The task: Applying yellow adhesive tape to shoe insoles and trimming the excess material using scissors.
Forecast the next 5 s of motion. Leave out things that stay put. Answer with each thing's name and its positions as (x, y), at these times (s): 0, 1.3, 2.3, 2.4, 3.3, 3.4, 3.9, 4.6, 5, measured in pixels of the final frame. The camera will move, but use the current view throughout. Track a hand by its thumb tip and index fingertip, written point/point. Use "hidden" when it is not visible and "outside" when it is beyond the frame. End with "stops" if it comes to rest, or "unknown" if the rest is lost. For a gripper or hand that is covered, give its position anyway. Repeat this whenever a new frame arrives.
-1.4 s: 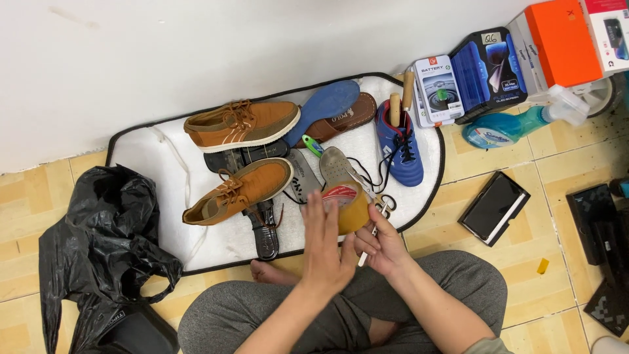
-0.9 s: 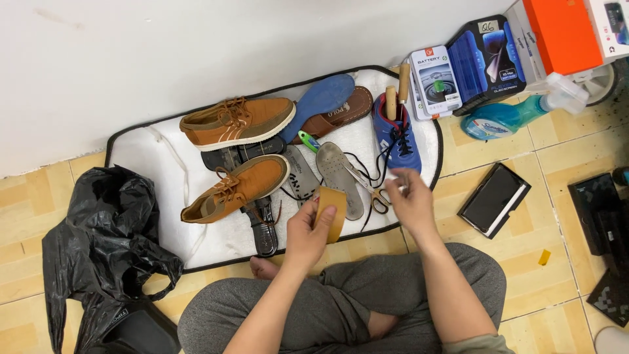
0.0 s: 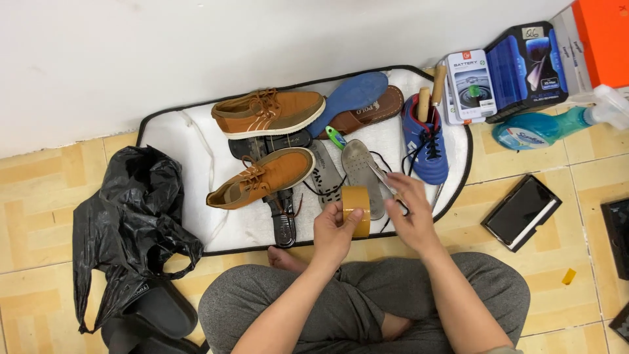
yellow tape roll: (356, 210) (350, 197) (368, 205) (371, 208) (377, 228) (375, 219) (361, 205) stops
left hand: (361, 209)/(357, 206) (357, 213)/(352, 194) (378, 214)/(371, 226) (372, 214)/(367, 232) (385, 247)/(375, 203) (382, 240)/(369, 198) (373, 233)/(363, 192) (365, 231)/(370, 196) (364, 229)/(373, 199)
right hand: (389, 196)/(385, 179) (362, 216)/(358, 198) (395, 196)/(379, 208) (395, 197)/(383, 208) (381, 221)/(381, 221) (383, 217)/(380, 205) (380, 220)/(375, 205) (378, 222)/(370, 211) (377, 224)/(367, 218)

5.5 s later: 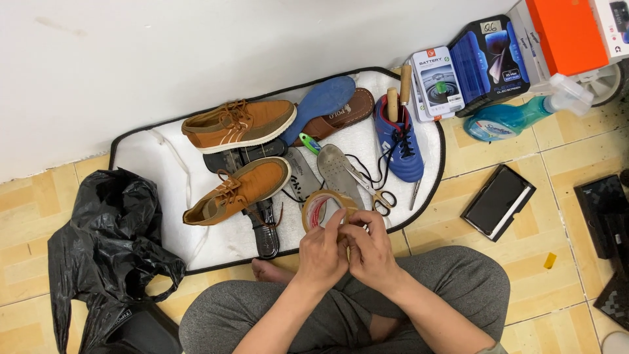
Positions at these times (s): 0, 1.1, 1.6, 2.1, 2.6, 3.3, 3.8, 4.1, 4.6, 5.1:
yellow tape roll: (328, 213) (342, 209) (340, 207) (340, 209) (340, 209) (341, 210) (343, 208) (330, 208) (320, 212) (321, 210)
left hand: (341, 236)/(343, 206) (344, 225)/(352, 207) (342, 232)/(364, 211) (343, 233)/(363, 212) (340, 237)/(360, 213) (354, 244)/(359, 217) (346, 232)/(321, 211) (348, 230)/(343, 228) (344, 236)/(336, 233) (344, 233)/(337, 229)
right hand: (350, 231)/(339, 229) (348, 233)/(359, 188) (349, 244)/(349, 196) (348, 243)/(343, 196) (349, 242)/(340, 203) (349, 246)/(340, 209) (350, 237)/(355, 199) (345, 232)/(356, 204) (355, 232)/(355, 228) (355, 224)/(355, 212)

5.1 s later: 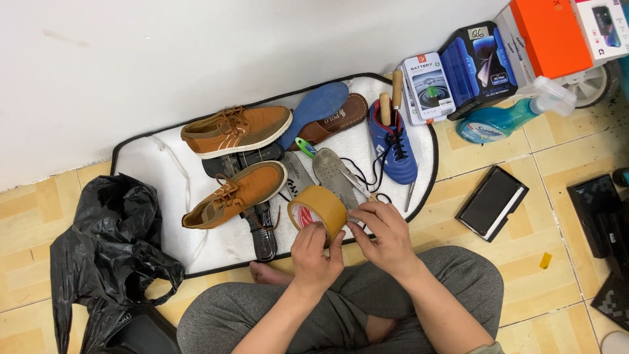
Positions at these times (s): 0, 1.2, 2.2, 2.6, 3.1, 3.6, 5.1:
right hand: (351, 225)/(351, 212) (359, 227)/(361, 223) (355, 229)/(345, 221) (355, 228)/(347, 222) (355, 223)/(356, 208) (355, 223)/(355, 218) (352, 220)/(348, 217)

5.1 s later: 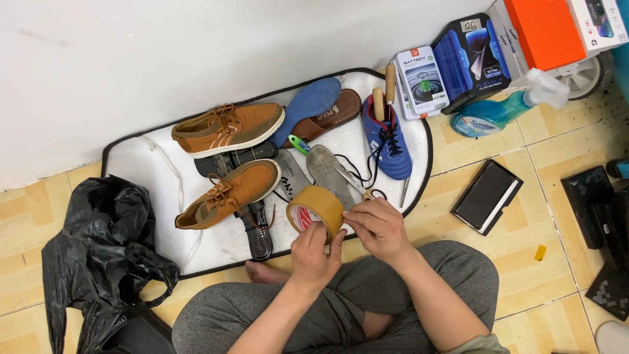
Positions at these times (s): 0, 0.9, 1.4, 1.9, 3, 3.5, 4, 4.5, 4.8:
yellow tape roll: (316, 211) (324, 215) (331, 220) (328, 219) (351, 264) (355, 261) (366, 238) (350, 221) (347, 235)
left hand: (344, 228)/(331, 234) (347, 233)/(333, 236) (342, 229)/(339, 219) (341, 227)/(319, 213) (348, 221)/(348, 232) (350, 229)/(349, 230) (354, 231)/(358, 211) (342, 210)/(339, 195) (340, 208)/(339, 198)
right hand: (347, 216)/(343, 214) (344, 216)/(346, 217) (342, 220)/(344, 222) (345, 223)/(343, 224) (364, 205)/(364, 207) (353, 203)/(352, 205) (368, 190)/(366, 190) (353, 228)/(356, 206) (347, 226)/(352, 213)

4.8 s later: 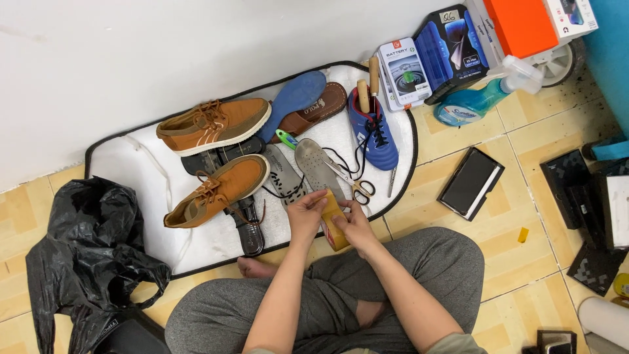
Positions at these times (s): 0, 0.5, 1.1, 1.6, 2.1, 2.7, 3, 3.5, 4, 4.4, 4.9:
yellow tape roll: (335, 226) (336, 235) (336, 238) (335, 240) (335, 240) (335, 241) (335, 241) (335, 241) (334, 242) (334, 245) (340, 240)
scissors with tan handles: (352, 183) (352, 183) (353, 197) (393, 215) (380, 224) (366, 216) (365, 216) (365, 219) (368, 220) (377, 219) (424, 218)
small piece of yellow tape: hidden hidden hidden hidden hidden hidden hidden hidden (330, 202) (295, 193) (308, 223)
left hand: (327, 199)/(325, 190) (332, 209)/(335, 192) (334, 221)/(328, 191) (334, 223)/(327, 192) (335, 228)/(330, 194) (335, 227)/(329, 193) (335, 227)/(328, 193) (336, 228)/(329, 194) (336, 230)/(328, 194) (338, 232)/(306, 185) (344, 228)/(301, 211)
right hand: (334, 217)/(340, 204) (330, 222)/(341, 212) (362, 197)/(364, 189) (399, 220)/(399, 200) (380, 226)/(381, 207) (373, 220)/(374, 208) (374, 220)/(377, 208) (376, 219)/(382, 206) (377, 218)/(384, 205) (378, 209)/(384, 202) (392, 193)/(391, 198)

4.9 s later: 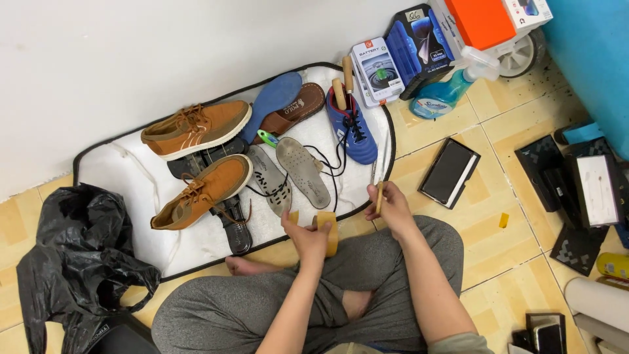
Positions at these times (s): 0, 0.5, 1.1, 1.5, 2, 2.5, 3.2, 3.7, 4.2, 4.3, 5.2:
yellow tape roll: (326, 234) (341, 184) stops
scissors with tan handles: (380, 187) (423, 164) (377, 169) (317, 191) (312, 207) (374, 165) (359, 175) (325, 199) (318, 211) (318, 210) (316, 246)
small piece of yellow tape: (293, 217) (357, 176) (322, 208) (294, 216) (294, 216) (344, 182) (341, 186) (310, 205) (300, 213) (295, 217) (258, 223)
left hand: (328, 221)/(286, 207) (361, 195)/(371, 177) (327, 220)/(297, 185) (295, 225)/(278, 190) (292, 223)/(275, 182) (279, 207)/(279, 189) (305, 205)/(302, 192) (305, 208)/(299, 215) (293, 215)/(294, 209) (289, 216)/(288, 207) (267, 232)/(263, 210)
right hand: (371, 184)/(372, 190) (409, 162)/(406, 174) (354, 192)/(359, 182) (301, 212)/(312, 191) (306, 218)/(311, 205) (349, 182)/(364, 168) (334, 196)/(351, 172) (307, 218)/(319, 194) (296, 233)/(305, 202) (296, 234)/(303, 203) (303, 274)/(330, 261)

